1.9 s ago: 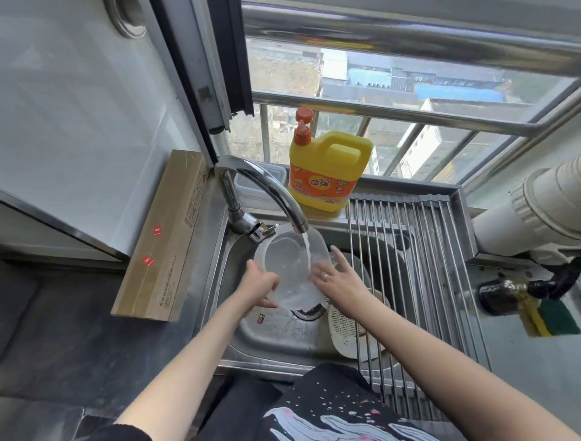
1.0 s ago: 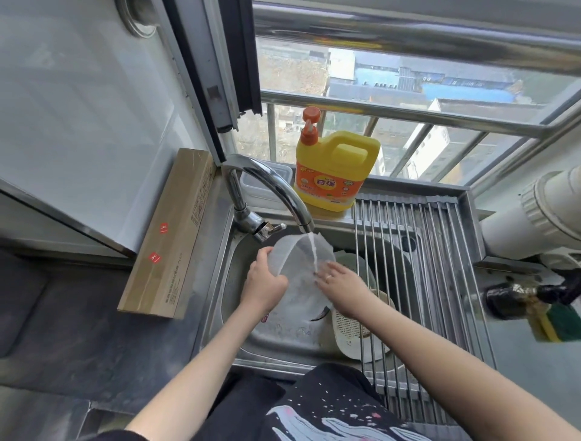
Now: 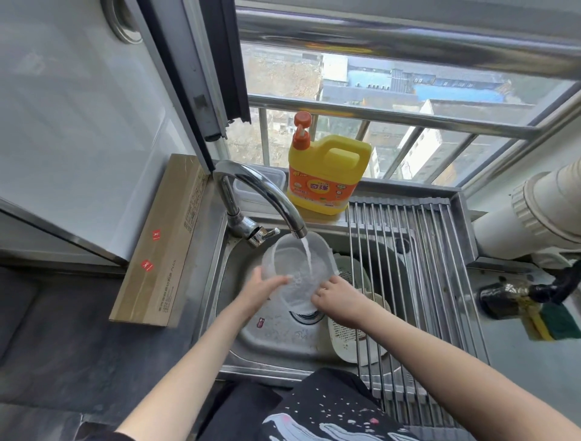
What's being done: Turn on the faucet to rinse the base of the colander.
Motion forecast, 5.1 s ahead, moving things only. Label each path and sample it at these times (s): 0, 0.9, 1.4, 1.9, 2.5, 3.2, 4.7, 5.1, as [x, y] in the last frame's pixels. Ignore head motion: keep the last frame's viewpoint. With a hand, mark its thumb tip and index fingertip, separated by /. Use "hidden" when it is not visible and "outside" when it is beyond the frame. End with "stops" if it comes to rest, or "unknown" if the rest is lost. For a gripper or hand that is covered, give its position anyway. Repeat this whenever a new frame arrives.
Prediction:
translucent plastic colander base: [300, 271] [277, 285] [285, 278] [295, 299] [305, 266] [280, 266] [302, 330] [298, 350]
left hand: [293, 274]/[274, 268] [250, 282]/[254, 276] [272, 316]/[278, 307] [295, 273]/[286, 265] [311, 307]/[313, 301] [248, 261]/[279, 267] [276, 277]/[275, 299] [273, 306]/[278, 321]
right hand: [327, 297]/[321, 296] [310, 290]/[293, 272] [315, 259]/[316, 243] [312, 287]/[313, 258] [325, 263]/[334, 236] [268, 287]/[293, 248] [323, 311]/[330, 310] [318, 326]/[326, 333]

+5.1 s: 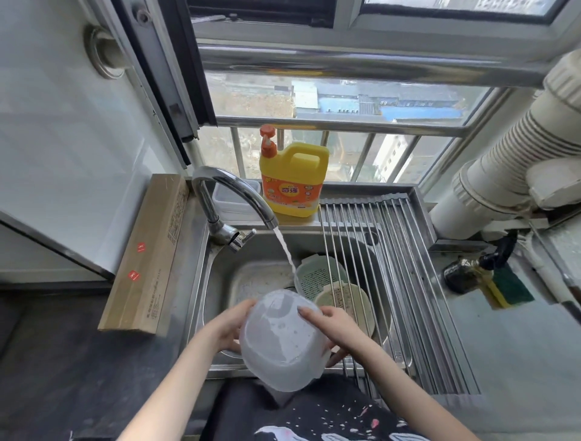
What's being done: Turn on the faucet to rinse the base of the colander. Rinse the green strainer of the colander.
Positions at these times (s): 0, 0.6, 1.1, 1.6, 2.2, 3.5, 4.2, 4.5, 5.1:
translucent plastic colander base: [284, 340] [336, 300] [376, 225] [368, 221] stops
green plastic strainer: [320, 275] [320, 275] [320, 275] [320, 275] [322, 275] [284, 252] [268, 272] [263, 271] [275, 276]
left hand: [258, 303]/[264, 319] [297, 294]/[306, 301] [296, 276]/[302, 282] [288, 282]/[289, 278] [300, 282]/[293, 281] [258, 269]/[261, 266] [246, 294]/[247, 287] [245, 299]/[246, 285] [245, 289]/[249, 281]
right hand: [298, 308]/[308, 319] [358, 279]/[364, 279] [397, 207]/[396, 209] [408, 205]/[411, 197] [312, 307]/[313, 297] [316, 255]/[322, 259] [296, 260]/[288, 250] [289, 248]/[286, 242] [262, 231]/[265, 223]

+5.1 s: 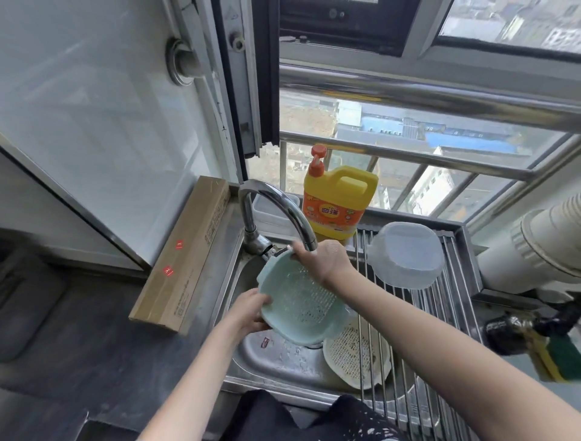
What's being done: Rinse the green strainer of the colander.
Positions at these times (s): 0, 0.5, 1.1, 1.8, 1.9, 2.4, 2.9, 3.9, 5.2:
green plastic strainer: [302, 298] [297, 288] [323, 258] [334, 261] [343, 262] [311, 289] [302, 293] [318, 287] [304, 293]
left hand: [271, 305]/[275, 297] [286, 325]/[279, 297] [311, 303]/[301, 269] [322, 281]/[335, 284] [320, 273]/[338, 282] [279, 269]/[298, 287] [276, 268]/[293, 278] [295, 265]/[301, 287] [285, 268]/[296, 280]
right hand: [297, 250]/[300, 242] [332, 275]/[316, 272] [325, 313]/[315, 273] [340, 303]/[328, 300] [338, 294]/[328, 290] [338, 257]/[331, 271] [333, 263]/[328, 265] [346, 244]/[330, 249] [294, 285]/[295, 275]

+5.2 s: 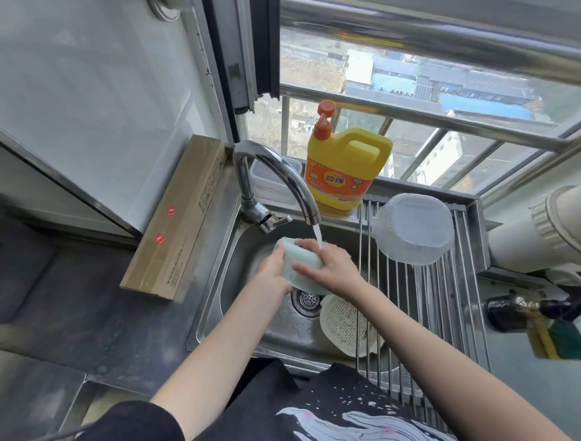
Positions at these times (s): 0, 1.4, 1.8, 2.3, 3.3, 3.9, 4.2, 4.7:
green plastic strainer: [303, 266] [302, 261] [299, 267] [299, 264] [302, 262] [314, 254] [305, 251] [289, 256]
left hand: [284, 240]/[295, 252] [286, 241]/[298, 242] [304, 268]/[317, 270] [309, 294]/[313, 267] [263, 238]/[285, 246] [296, 276]/[303, 271] [281, 267]/[293, 271] [255, 262]/[269, 258]
right hand: [293, 258]/[295, 247] [348, 233]/[323, 241] [300, 229]/[295, 240] [322, 226]/[320, 237] [326, 232]/[323, 246] [354, 217]/[324, 214] [333, 230]/[325, 230] [347, 233]/[299, 235]

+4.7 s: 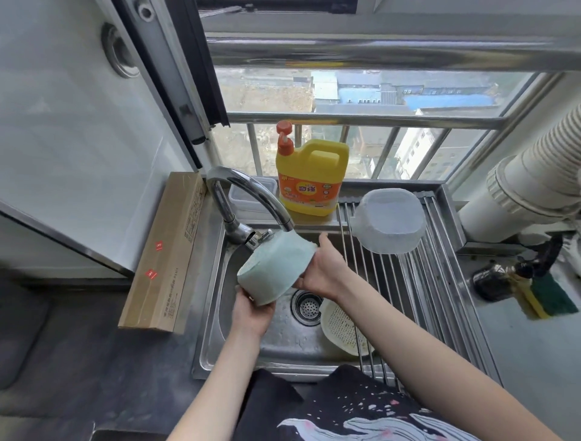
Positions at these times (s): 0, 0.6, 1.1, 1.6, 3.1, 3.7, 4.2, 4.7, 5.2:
green plastic strainer: [276, 266] [281, 271] [295, 262] [294, 268] [289, 293] [301, 270] [291, 266] [293, 279] [303, 273]
left hand: [246, 279]/[259, 273] [227, 273]/[264, 264] [253, 251]/[294, 275] [271, 279]/[280, 269] [269, 297]/[267, 297] [274, 281]/[282, 244] [265, 276]/[277, 267] [255, 272]/[274, 273] [284, 283]/[289, 280]
right hand: [326, 234]/[282, 245] [321, 263]/[304, 266] [317, 230]/[323, 262] [328, 255]/[337, 241] [288, 257]/[296, 248] [333, 280]/[318, 258] [293, 278]/[315, 223] [310, 261]/[307, 271] [319, 308]/[304, 302]

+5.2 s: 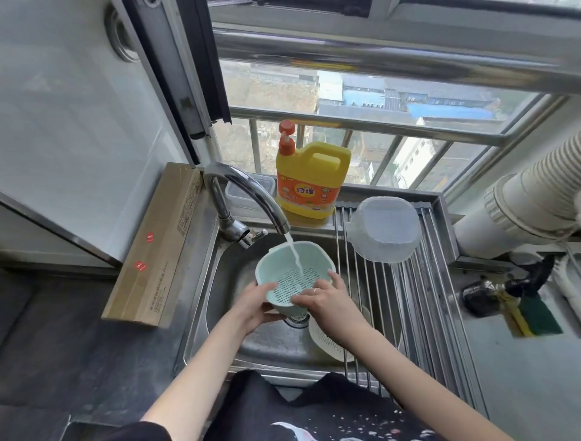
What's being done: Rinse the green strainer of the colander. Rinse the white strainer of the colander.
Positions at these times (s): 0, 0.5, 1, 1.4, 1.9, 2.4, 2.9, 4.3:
green plastic strainer: [295, 275] [302, 280] [305, 266] [309, 279] [316, 302] [322, 301] [378, 301] [391, 288]
left hand: [275, 285]/[280, 282] [278, 286]/[274, 268] [294, 298]/[294, 293] [276, 267]/[287, 256] [261, 279]/[264, 264] [285, 267]/[295, 287] [348, 269]/[343, 279] [304, 330]/[304, 332]
right hand: [309, 312]/[294, 305] [326, 277]/[335, 261] [333, 267]/[329, 262] [359, 259]/[335, 283] [337, 292]/[350, 261] [348, 280]/[352, 273] [403, 286]/[402, 286] [331, 326]/[318, 310]

